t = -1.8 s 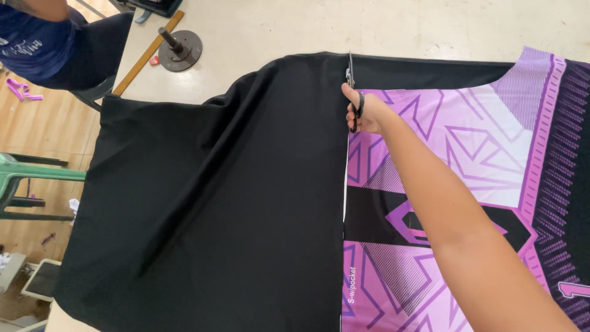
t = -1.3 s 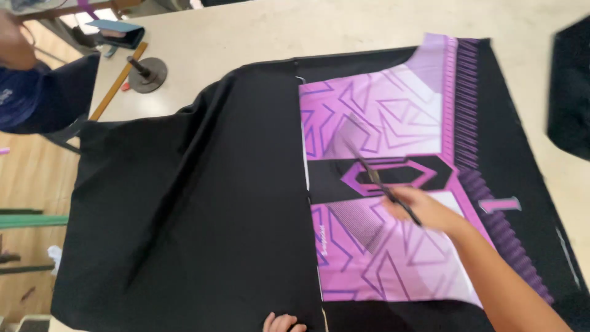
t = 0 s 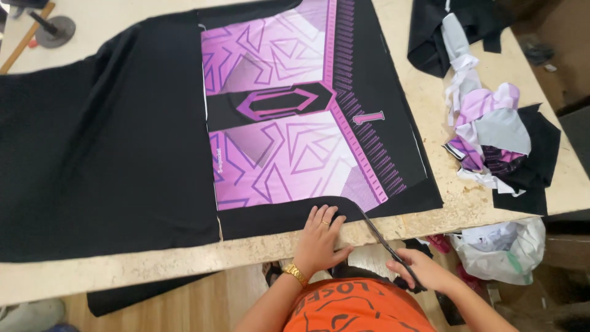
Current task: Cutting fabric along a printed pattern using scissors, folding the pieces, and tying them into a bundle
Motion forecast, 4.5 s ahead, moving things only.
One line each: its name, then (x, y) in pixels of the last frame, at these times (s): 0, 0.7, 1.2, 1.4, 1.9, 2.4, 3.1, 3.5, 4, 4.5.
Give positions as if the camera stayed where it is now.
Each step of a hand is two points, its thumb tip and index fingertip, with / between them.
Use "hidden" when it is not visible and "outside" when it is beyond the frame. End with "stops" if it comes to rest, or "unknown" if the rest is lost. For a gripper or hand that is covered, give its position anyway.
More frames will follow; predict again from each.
black-handled fabric scissors: (387, 246) (391, 225) (389, 206) (382, 197) (365, 192) (360, 193) (342, 195) (333, 197) (329, 198) (316, 200)
right hand: (385, 262)/(405, 269) (392, 242)/(409, 244) (396, 219)/(412, 216) (389, 210)/(404, 203) (377, 205)/(389, 195) (368, 207)/(381, 198) (349, 208)/(364, 198) (337, 211)/(352, 200) (331, 213)/(346, 200) (319, 214)/(334, 203)

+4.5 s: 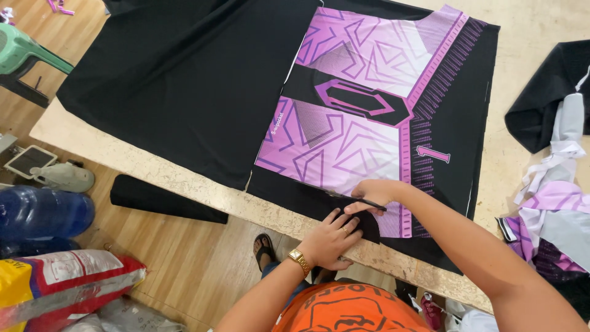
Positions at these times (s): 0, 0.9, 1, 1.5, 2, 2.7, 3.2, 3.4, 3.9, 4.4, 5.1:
black-handled fabric scissors: (350, 197) (325, 189) (322, 187) (316, 180) (303, 177) (304, 175) (421, 209) (458, 238) (394, 282) (354, 247) (353, 235)
curved black fabric offcut: (309, 200) (309, 200) (309, 200) (309, 200) (309, 200) (312, 202) (300, 214) (276, 251) hidden hidden hidden
left hand: (350, 261)/(361, 232) (350, 262)/(362, 231) (350, 261)/(362, 231) (352, 260)/(361, 229) (354, 263)/(360, 230) (355, 261)/(361, 232) (302, 239)/(288, 217) (260, 248)/(246, 248) (369, 207)/(394, 196) (363, 210)/(390, 202) (363, 212)/(392, 207)
right hand: (347, 211)/(364, 209) (320, 203)/(338, 202) (316, 200)/(334, 200) (310, 193)/(330, 192) (294, 189)/(316, 188) (292, 189)/(324, 189) (414, 224)/(433, 229) (450, 259)/(453, 268) (384, 296)/(379, 303) (343, 251)/(324, 251) (345, 230)/(326, 234)

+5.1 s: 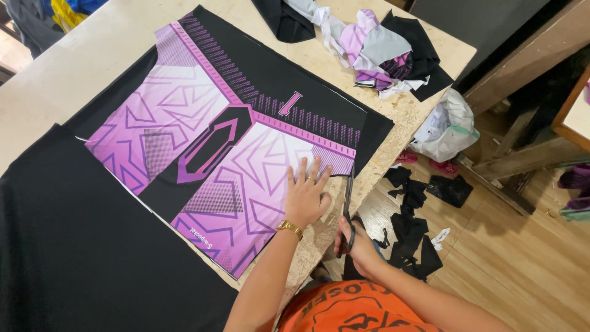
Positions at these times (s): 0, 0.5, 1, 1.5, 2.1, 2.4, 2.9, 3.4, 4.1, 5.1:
black-handled fabric scissors: (348, 210) (345, 209) (348, 194) (348, 183) (354, 171) (358, 160) (360, 152) (365, 148) (398, 133) (399, 127)
left hand: (328, 192)/(332, 164) (327, 192)/(330, 165) (326, 198)/(329, 165) (326, 197)/(328, 165) (325, 196)/(328, 165) (325, 197)/(327, 165) (324, 197)/(327, 165) (324, 198)/(327, 165) (326, 197)/(328, 164) (350, 191)/(322, 169)
right hand: (340, 215)/(339, 235) (337, 216)/(336, 233) (339, 198)/(336, 216) (344, 181)/(339, 203) (344, 171)/(345, 192) (353, 154)/(349, 179) (354, 148)/(352, 170) (360, 146)/(359, 169) (399, 140)/(416, 156) (400, 134)/(417, 142)

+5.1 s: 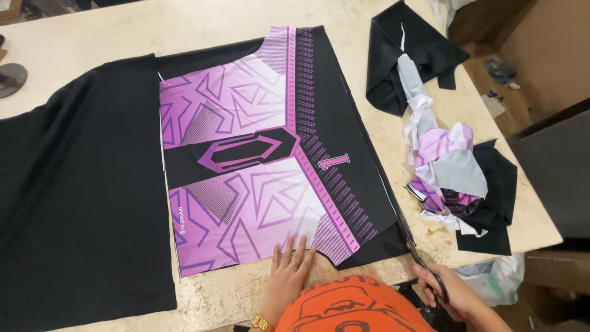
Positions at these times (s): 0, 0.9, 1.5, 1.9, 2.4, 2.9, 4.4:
black-handled fabric scissors: (418, 258) (415, 246) (408, 234) (403, 221) (397, 208) (392, 199) (379, 165)
left hand: (326, 283)/(315, 245) (325, 281)/(314, 243) (314, 270)/(313, 243) (323, 279)/(313, 243) (317, 272)/(312, 243) (323, 278)/(311, 243) (316, 269)/(312, 243)
right hand: (414, 265)/(424, 286) (403, 249)/(424, 271) (396, 238)/(417, 257) (392, 223)/(413, 243) (388, 211)/(404, 231) (381, 204)/(399, 217) (365, 166)/(381, 183)

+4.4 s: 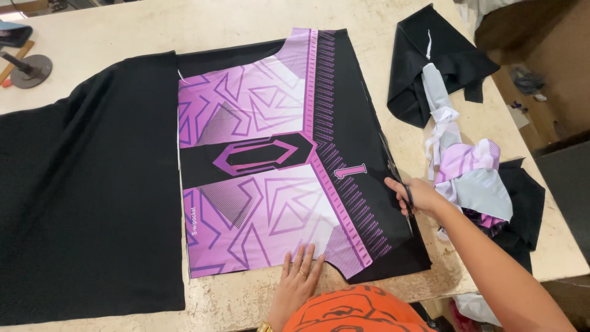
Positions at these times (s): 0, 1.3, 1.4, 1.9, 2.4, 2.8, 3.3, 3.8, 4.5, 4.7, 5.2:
black-handled fabric scissors: (399, 179) (386, 152) (385, 149) (382, 142) (378, 132) (378, 132) (372, 121) (373, 122) (372, 112) (369, 109) (366, 101)
left hand: (326, 281)/(324, 255) (317, 280)/(320, 255) (326, 285)/(320, 254) (321, 282)/(319, 255) (315, 277)/(318, 255) (323, 283)/(318, 252) (309, 273)/(316, 253) (314, 276)/(316, 253) (323, 278)/(317, 254) (316, 274)/(315, 254) (323, 284)/(315, 257)
right hand: (384, 179)/(400, 198) (373, 150)/(390, 170) (372, 147)/(388, 167) (368, 140)/(383, 159) (365, 132)/(379, 149) (367, 134)/(382, 147) (361, 121)/(376, 138) (362, 124)/(380, 138) (359, 113)/(376, 129) (357, 109)/(372, 125) (355, 102)/(370, 117)

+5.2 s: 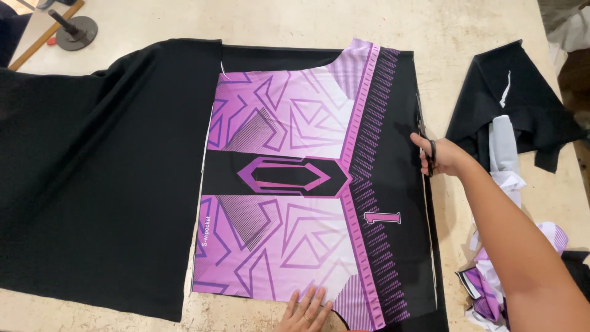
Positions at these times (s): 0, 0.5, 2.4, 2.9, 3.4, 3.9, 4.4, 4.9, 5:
black-handled fabric scissors: (424, 136) (422, 127) (423, 114) (421, 99) (433, 95) (451, 254) outside outside (450, 324)
long narrow black fabric strip: (434, 226) (434, 226) (434, 226) (434, 226) (433, 194) (436, 270) outside hidden hidden
right hand: (411, 135)/(423, 155) (409, 124)/(420, 144) (413, 112)/(424, 135) (409, 95)/(419, 114) (416, 111)/(432, 127) (435, 290)/(451, 285) outside outside outside

